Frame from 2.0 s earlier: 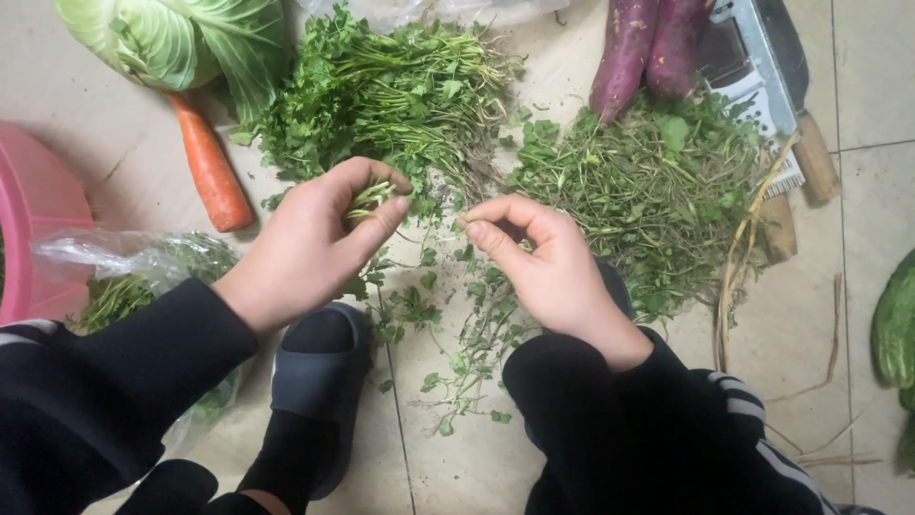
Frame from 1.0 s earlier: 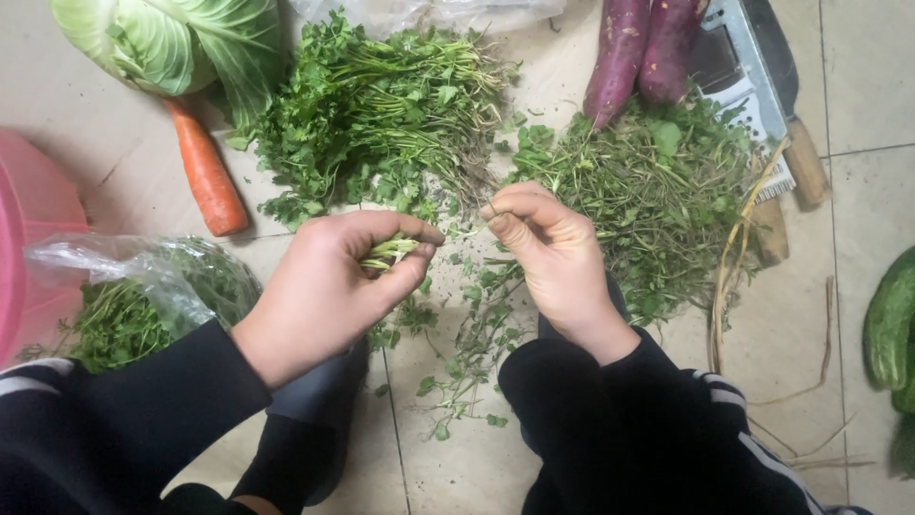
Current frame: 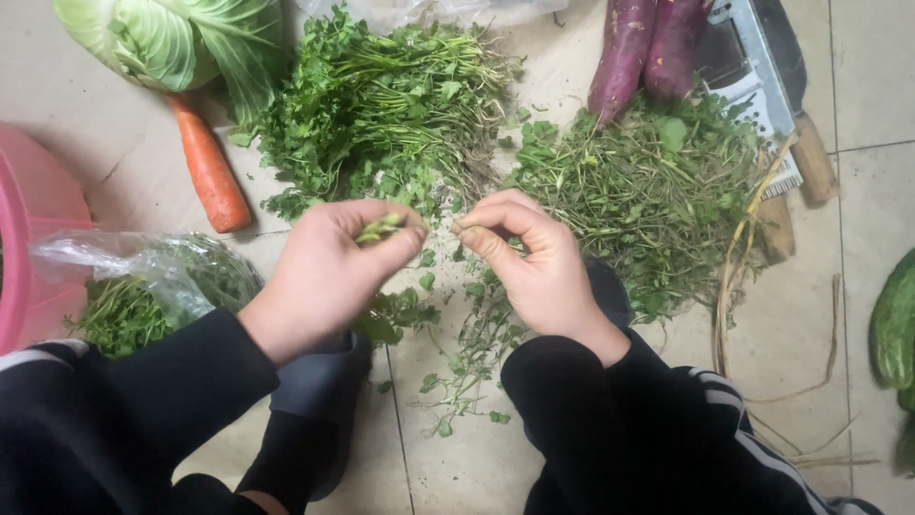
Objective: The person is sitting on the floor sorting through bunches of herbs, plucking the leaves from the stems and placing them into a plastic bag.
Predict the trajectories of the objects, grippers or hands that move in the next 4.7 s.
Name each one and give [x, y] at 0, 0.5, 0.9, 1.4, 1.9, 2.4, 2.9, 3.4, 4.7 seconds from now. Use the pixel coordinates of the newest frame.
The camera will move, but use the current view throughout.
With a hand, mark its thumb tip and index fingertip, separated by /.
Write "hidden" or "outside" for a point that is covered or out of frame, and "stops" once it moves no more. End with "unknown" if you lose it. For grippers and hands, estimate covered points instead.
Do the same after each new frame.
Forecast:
bunch of trimmed cilantro: [383, 272] [371, 259] [383, 260] [364, 265] [150, 358] [21, 431] [112, 357] [154, 380] [100, 342]
clear plastic bag of herbs: [157, 293] [157, 293] [157, 293] [157, 293] [157, 293] [157, 293] [129, 352] [152, 350] [119, 336]
left hand: [409, 239]/[424, 234] [359, 175]/[393, 188] [353, 157]/[368, 162] [339, 163]/[362, 170] [155, 221]/[151, 244] [104, 331]/[107, 349] [114, 275]/[122, 277] [195, 317]/[147, 283] [363, 251]/[367, 225]
right hand: [466, 238]/[461, 230] [472, 277]/[480, 241] [478, 281]/[470, 251] [473, 285]/[464, 254] [464, 283]/[462, 259] [464, 285]/[461, 261] [463, 286]/[460, 261] [463, 286]/[462, 261] [451, 162]/[464, 157]

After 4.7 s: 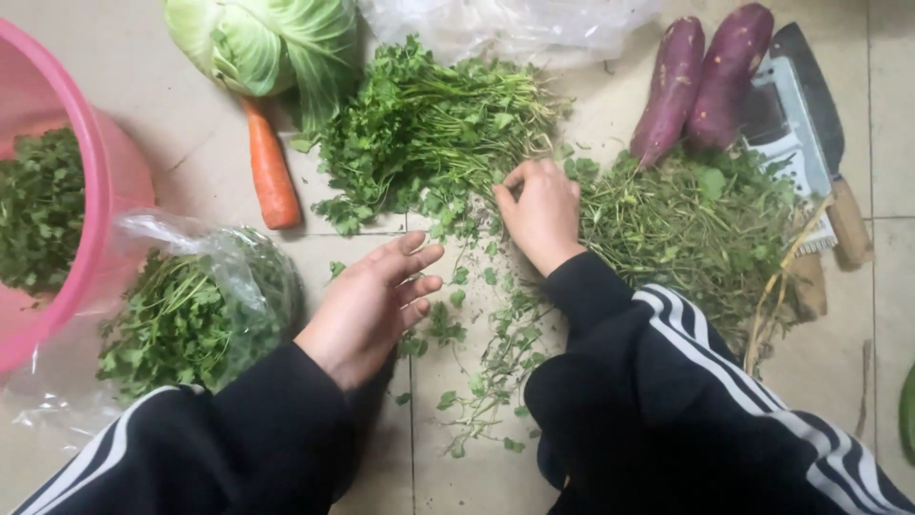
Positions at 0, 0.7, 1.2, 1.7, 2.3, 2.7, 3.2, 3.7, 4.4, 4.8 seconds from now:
cilantro sprig: hidden hidden hidden [474, 146] [465, 151] [462, 161] [470, 174] [461, 192] [454, 207] [421, 250]
left hand: [420, 260]/[421, 237] [406, 233]/[407, 205] [428, 238]/[429, 209] [440, 240]/[441, 209] [429, 225]/[440, 198] [419, 213]/[435, 185] [443, 202]/[458, 185] [448, 212]/[455, 205] [436, 212]/[442, 208] [412, 195]/[424, 196]
right hand: [497, 191]/[510, 188] [509, 188]/[517, 175] [503, 189]/[510, 189] [497, 192]/[508, 179] [505, 167]/[506, 163] [512, 175]/[514, 166] [515, 171]/[513, 169] [483, 193]/[482, 204] [474, 203]/[474, 218] [539, 193]/[532, 196]

